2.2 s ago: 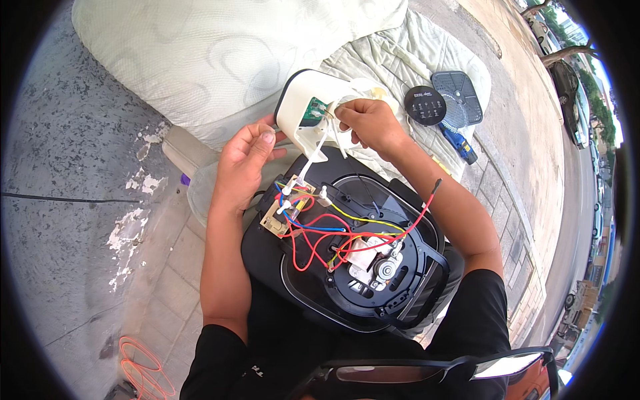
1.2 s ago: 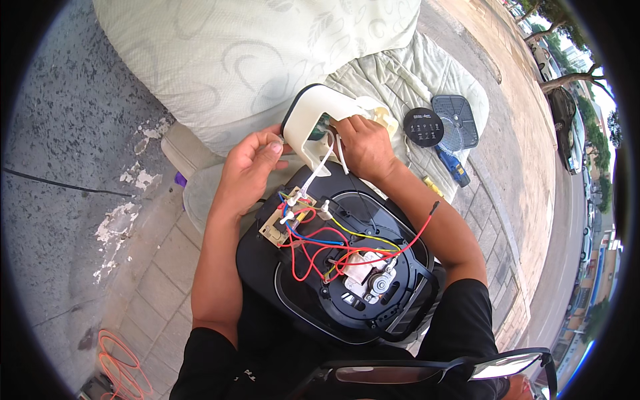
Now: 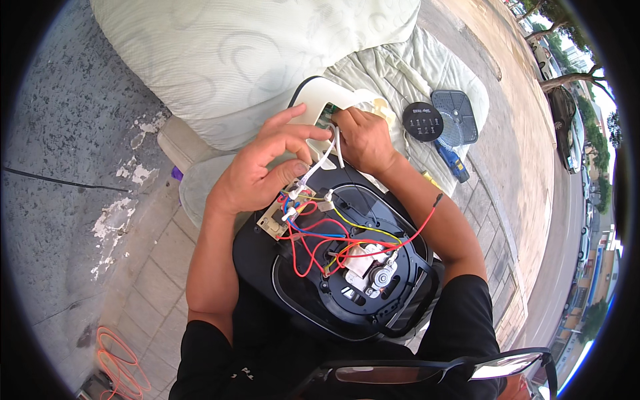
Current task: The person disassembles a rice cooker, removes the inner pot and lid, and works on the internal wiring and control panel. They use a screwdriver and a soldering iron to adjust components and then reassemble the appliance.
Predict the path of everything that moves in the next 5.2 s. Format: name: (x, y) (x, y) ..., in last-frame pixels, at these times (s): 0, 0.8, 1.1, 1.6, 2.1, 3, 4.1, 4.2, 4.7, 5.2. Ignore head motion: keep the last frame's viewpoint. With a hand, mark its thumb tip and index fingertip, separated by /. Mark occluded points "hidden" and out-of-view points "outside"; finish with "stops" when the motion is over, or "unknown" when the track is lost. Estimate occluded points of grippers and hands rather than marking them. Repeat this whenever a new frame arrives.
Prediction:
cream plastic housing with green circuit board: (328, 108) (329, 118) (326, 116) (313, 111) (295, 105) (303, 104) (306, 102) (306, 100) (313, 111) (317, 110)
left hand: (309, 167)/(301, 165) (286, 147)/(289, 144) (277, 133)/(280, 131) (275, 129)/(281, 126) (279, 127)/(287, 124) (283, 128)/(290, 125) (290, 136)/(292, 131) (291, 135)/(292, 133) (282, 140)/(286, 137) (282, 142)/(284, 135)
right hand: (336, 131)/(340, 124) (365, 161)/(368, 152) (369, 165)/(367, 159) (307, 126)/(313, 124) (312, 132)/(318, 122) (318, 131)/(319, 126) (318, 131)/(325, 127) (316, 131)/(324, 127) (326, 134)/(320, 123) (319, 138)/(314, 127)

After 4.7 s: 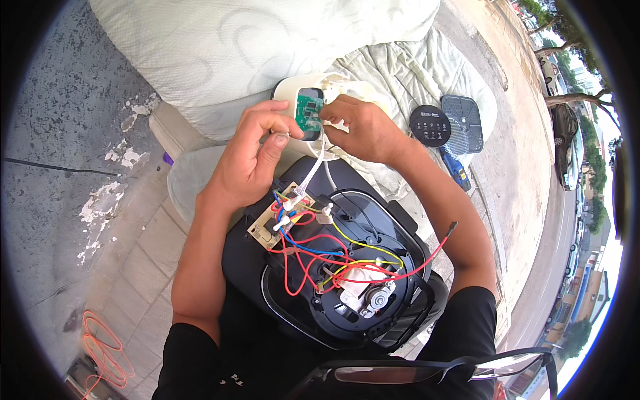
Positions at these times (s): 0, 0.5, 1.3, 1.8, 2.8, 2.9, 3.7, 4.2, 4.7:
cream plastic housing with green circuit board: (320, 105) (324, 105) (324, 104) (320, 111) (322, 113) (322, 113) (327, 114) (320, 116) (355, 102)
white ribbon cable: (318, 160) (317, 160) (317, 161) (320, 159) (345, 163) (345, 163) (322, 163) (310, 163) (310, 163)
left hand: (283, 136)/(288, 132) (284, 138)/(286, 130) (286, 138)/(286, 134) (280, 136)/(283, 129) (278, 134)/(282, 128) (278, 134)/(282, 129) (270, 127)/(274, 120) stops
right hand: (331, 131)/(325, 119) (322, 134)/(318, 121) (319, 133)/(319, 122) (327, 133)/(329, 124) (346, 136)/(347, 131) (345, 138)/(347, 134) (356, 152)/(350, 139) (335, 104)/(325, 85) (385, 89)/(380, 81)

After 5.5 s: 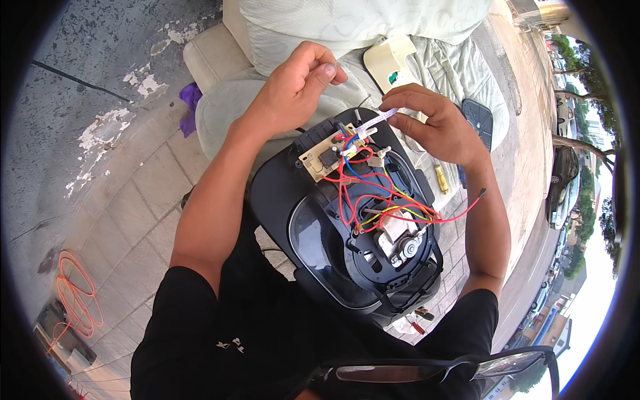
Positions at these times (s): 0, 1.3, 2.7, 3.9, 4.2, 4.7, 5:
white ribbon cable: (378, 119) (359, 138) stops
left hand: (333, 69)/(334, 69) (237, 107)/(245, 113) (349, 333)/(350, 327) (345, 318)/(347, 312) (348, 323)/(348, 317) (352, 341)/(356, 328) (348, 333)/(351, 327)
right hand: (396, 121)/(386, 109) (456, 305)/(474, 293) (360, 331)/(355, 330) (353, 317)/(350, 317) (352, 324)/(363, 325) (354, 328)/(365, 328) (353, 329)/(364, 328)

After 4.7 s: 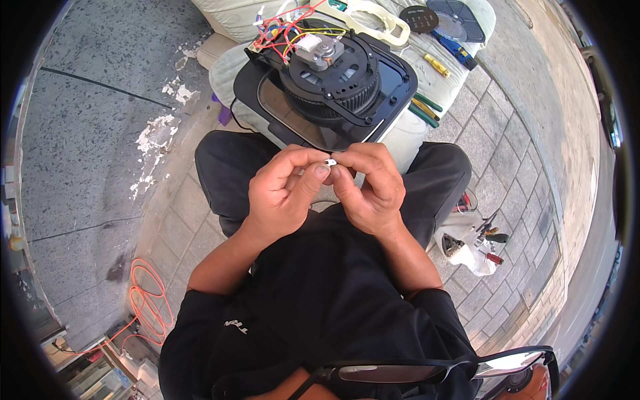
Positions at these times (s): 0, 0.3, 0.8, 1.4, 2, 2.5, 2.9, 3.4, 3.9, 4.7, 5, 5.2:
glass cooker lid with motor and wiring: (330, 80) (330, 80) (330, 80) (330, 80) (330, 80) (330, 80) (330, 80) (330, 80) (330, 80) (285, 20) outside outside
small white connector piece: (330, 162) (330, 163) (346, 192) (369, 168) (386, 151) stops
left hand: (322, 171)/(327, 159) (324, 172)/(322, 160) (340, 186)/(337, 186) (363, 221)/(359, 215) (399, 233)/(415, 216) (412, 237)/(424, 220) (403, 248)/(407, 234) (389, 239)/(396, 226) (331, 158)/(332, 143) (256, 87)/(239, 73) (206, 42)/(193, 37) (181, 29)/(175, 26)
right hand: (334, 170)/(338, 157) (334, 171)/(338, 158) (350, 192)/(354, 187) (391, 155)/(392, 159) (417, 151)/(408, 152) (417, 163)/(409, 165) (415, 162)/(407, 163) (410, 161)/(401, 160) (403, 107)/(388, 117) outside outside outside

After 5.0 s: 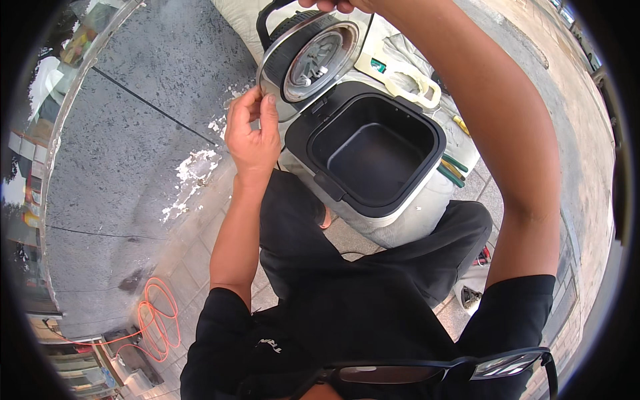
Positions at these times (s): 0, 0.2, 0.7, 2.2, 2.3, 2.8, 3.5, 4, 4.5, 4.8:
glass cooker lid with motor and wiring: (316, 58) (290, 49) (286, 47) (280, 46) (280, 46) (282, 46) (283, 45) stops
round perforated metal mesh: (472, 87) (472, 87) (472, 87) (472, 87) (472, 87) (472, 87) (472, 87) (472, 87) (470, 85) (479, 75)
left hand: (272, 98)/(259, 90) (247, 78)/(239, 73) (239, 73)/(234, 69) (258, 74)/(246, 75) (257, 73)/(246, 75) (259, 76)/(246, 76) (254, 82)/(239, 81) (256, 164)/(251, 156) (270, 165)/(263, 157) (284, 159)/(276, 151)
right hand: outside/(318, 12) outside/(346, 9) (423, 75)/(420, 83) (482, 159)/(475, 160) (482, 159)/(475, 160) (479, 159)/(473, 160) (474, 150)/(470, 152) (476, 101)/(477, 107) (475, 94)/(479, 100) (494, 77)/(492, 82)

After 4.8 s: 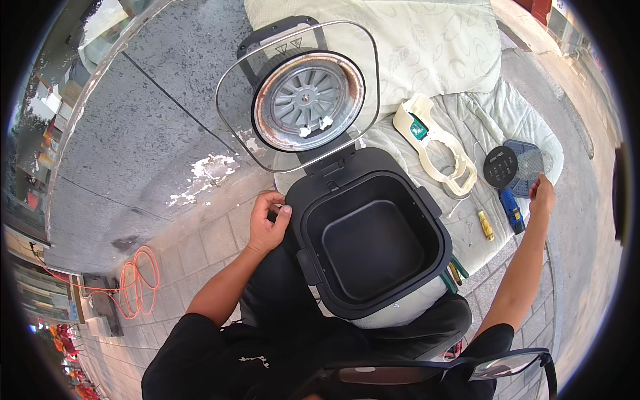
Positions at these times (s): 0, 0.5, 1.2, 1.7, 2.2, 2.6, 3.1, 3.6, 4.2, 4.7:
round perforated metal mesh: (527, 165) (483, 92) (320, 97) (316, 93) (311, 96) stops
round black control panel disc: (500, 166) (492, 168) (478, 171) stops
left hand: (287, 208)/(282, 198) (291, 208)/(285, 199) (270, 135)/(238, 121) (279, 115)/(263, 106) (275, 112)/(259, 111) (276, 113)/(258, 114) (275, 111)/(256, 117) (273, 114)/(256, 117) (277, 127)/(259, 121) (278, 128)/(263, 123)
right hand: (541, 171)/(538, 176) (477, 127)/(485, 132) (307, 156)/(305, 148) (288, 149)/(298, 141) (342, 122)/(347, 126) (343, 116)/(340, 122) (345, 117)/(341, 120) (344, 119)/(340, 119) (354, 126)/(347, 116) (355, 127)/(350, 115)

